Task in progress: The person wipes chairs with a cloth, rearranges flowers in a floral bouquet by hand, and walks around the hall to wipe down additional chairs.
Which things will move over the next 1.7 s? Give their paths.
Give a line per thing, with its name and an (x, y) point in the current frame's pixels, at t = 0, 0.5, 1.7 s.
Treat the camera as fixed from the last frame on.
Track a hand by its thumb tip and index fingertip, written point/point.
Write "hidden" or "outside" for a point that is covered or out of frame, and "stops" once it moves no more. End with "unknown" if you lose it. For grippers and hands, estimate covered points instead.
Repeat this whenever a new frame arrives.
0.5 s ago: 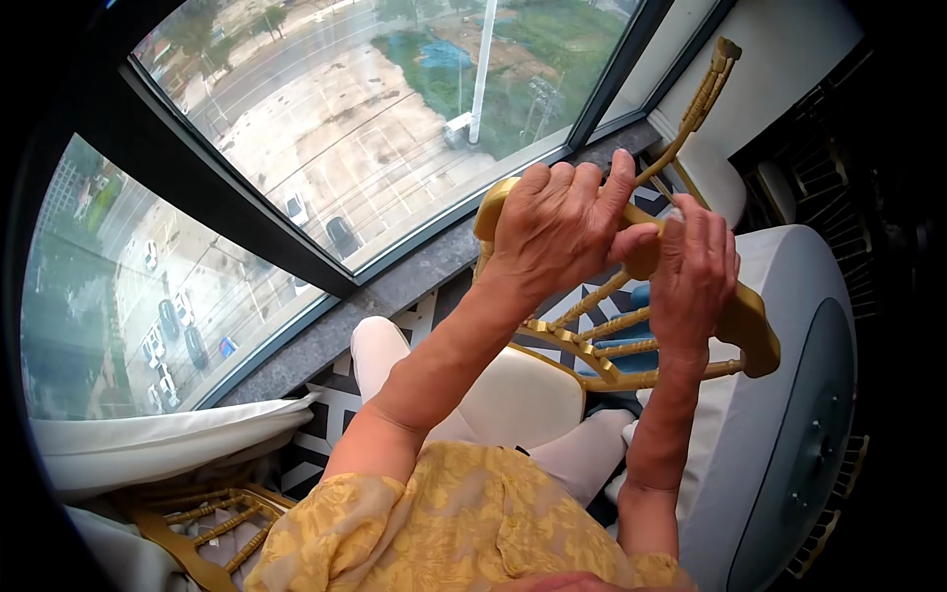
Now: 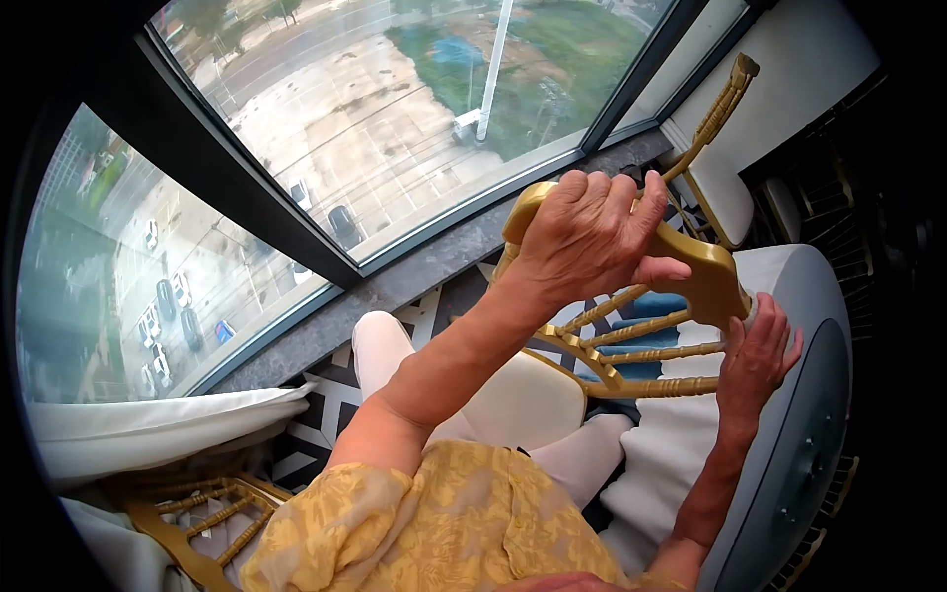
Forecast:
gold chair with white seat: (595, 340) (544, 322) (525, 317)
small white wiping cloth: (750, 312) (748, 303) (759, 378)
left hand: (685, 272)/(640, 181) (685, 273)/(634, 174) (678, 291)/(659, 167)
right hand: (741, 317)/(761, 297) (730, 310)/(760, 286) (782, 371)/(788, 356)

